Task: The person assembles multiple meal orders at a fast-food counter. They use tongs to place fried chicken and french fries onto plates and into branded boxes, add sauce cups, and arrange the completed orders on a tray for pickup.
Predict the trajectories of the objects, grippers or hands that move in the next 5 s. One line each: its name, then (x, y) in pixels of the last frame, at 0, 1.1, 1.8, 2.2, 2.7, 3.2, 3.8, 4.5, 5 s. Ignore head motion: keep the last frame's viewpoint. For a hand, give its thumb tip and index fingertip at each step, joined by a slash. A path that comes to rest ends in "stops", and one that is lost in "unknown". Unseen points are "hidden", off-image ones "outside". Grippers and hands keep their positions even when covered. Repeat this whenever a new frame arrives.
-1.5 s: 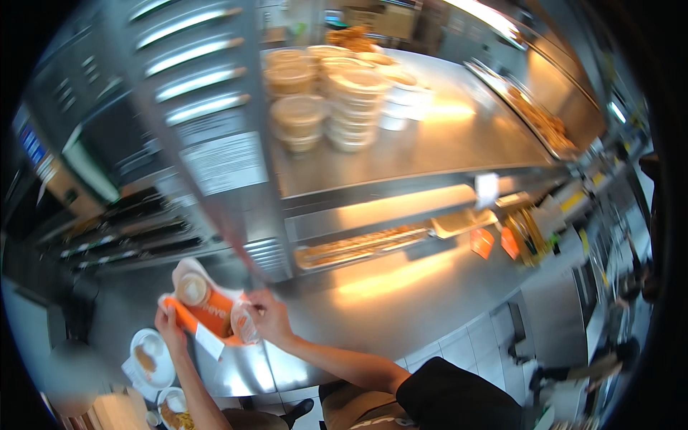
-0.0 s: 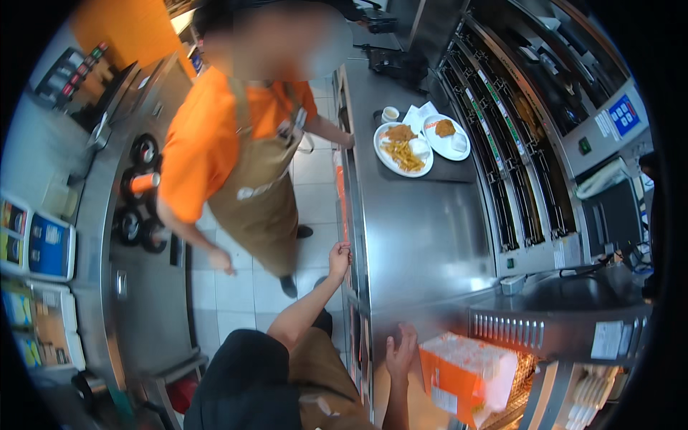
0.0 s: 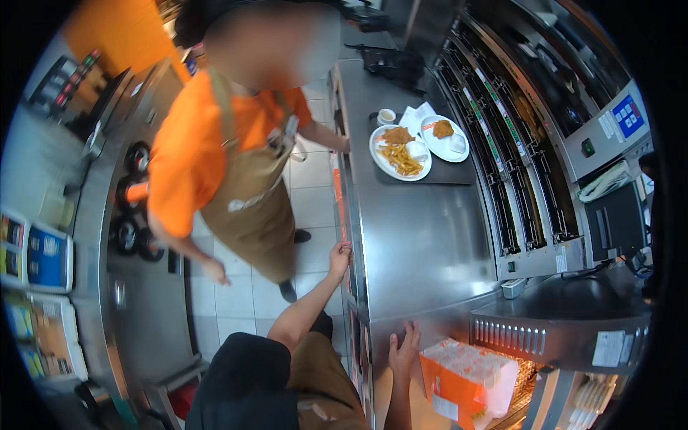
dark gray serving tray: hidden (334, 204) (295, 370) outside outside stops
orange fry carton: outside outside outside outside outside outside outside outside (433, 400)
orange fry carton: outside outside outside outside outside outside outside outside (431, 401)
left hand: (350, 247)/(351, 244) (338, 239)/(338, 233) (219, 358)/(226, 352) outside outside/(339, 428) outside outside outside (378, 361)/(386, 348)
right hand: (390, 340)/(405, 327) (398, 321)/(409, 314) outside outside outside outside outside outside (427, 395)/(431, 400)

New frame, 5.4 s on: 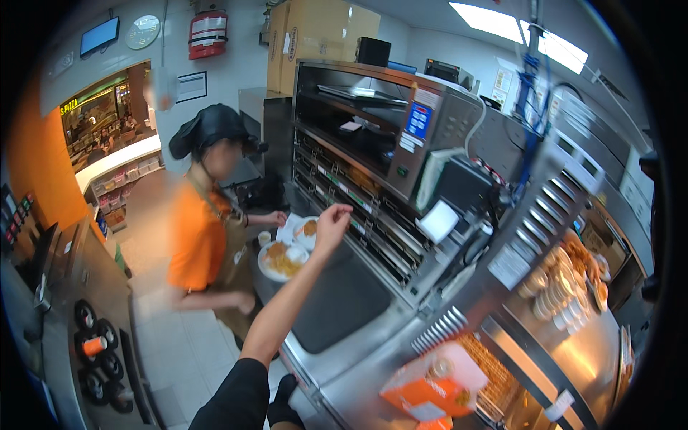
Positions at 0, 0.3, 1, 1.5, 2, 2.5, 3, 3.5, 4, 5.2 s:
large white plate with a biscuit: hidden hidden hidden (367, 136) (351, 139) (301, 285) outside outside outside outside
small white plate with a burger: hidden hidden hidden hidden hidden (597, 325) (597, 325) (597, 325) (588, 349) outside
left hand: (349, 216)/(352, 211) (364, 148)/(365, 143) (382, 133)/(377, 128) (364, 124)/(356, 123) (326, 137)/(332, 138) (276, 255)/(286, 240) outside outside (564, 406)/(564, 397) outside
right hand: outside (414, 418)/(419, 418) (368, 373)/(368, 377) (351, 396)/(351, 398) outside outside unknown

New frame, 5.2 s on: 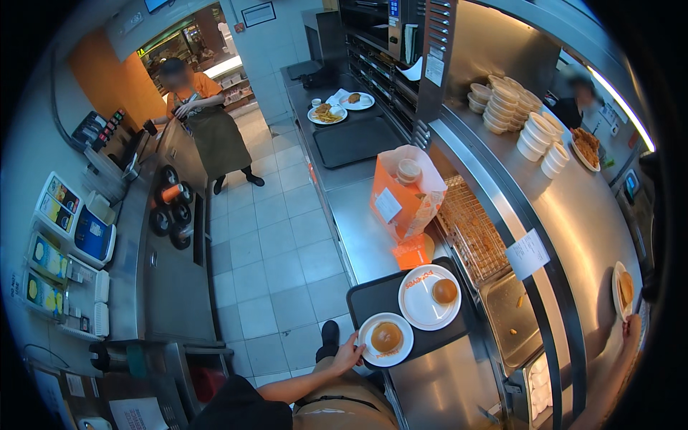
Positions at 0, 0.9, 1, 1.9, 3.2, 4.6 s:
small white plate with a burger: (623, 290) (338, 155) (351, 144) (371, 124) stops
left hand: (364, 346)/(358, 331) (261, 234)/(266, 228) (262, 229)/(267, 222) (348, 65)/(349, 67) (352, 147)/(354, 141) (305, 247)/(315, 245)
right hand: (628, 323)/(626, 324) (355, 175)/(360, 173) (365, 161)/(370, 161) (356, 173)/(357, 175) (358, 154)/(368, 159) (287, 298)/(292, 295)

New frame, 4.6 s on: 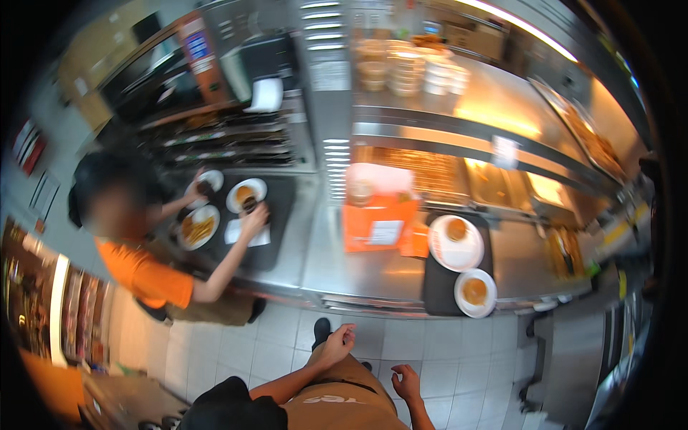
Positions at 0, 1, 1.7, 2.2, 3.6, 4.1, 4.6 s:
orange fry carton: (415, 239) (415, 239) (415, 239) (415, 239) (415, 239) (446, 222) (487, 208)
orange fry carton: (415, 242) (415, 242) (415, 242) (415, 242) (415, 242) (446, 226) (487, 211)
long printed order receipt: (265, 95) (257, 102) (543, 200) (536, 170) (539, 163) stops
left hand: (351, 337)/(354, 326) (247, 120)/(244, 113) (540, 180)/(542, 170) (492, 277)/(490, 276) (400, 262)/(383, 262) (400, 248)/(380, 249) (403, 259)/(400, 250)
right hand: (394, 373)/(393, 368) (516, 330)/(515, 332) (542, 201)/(545, 196) (539, 161)/(540, 155) (499, 268)/(500, 268) (499, 270)/(499, 269) (480, 274)/(480, 271)

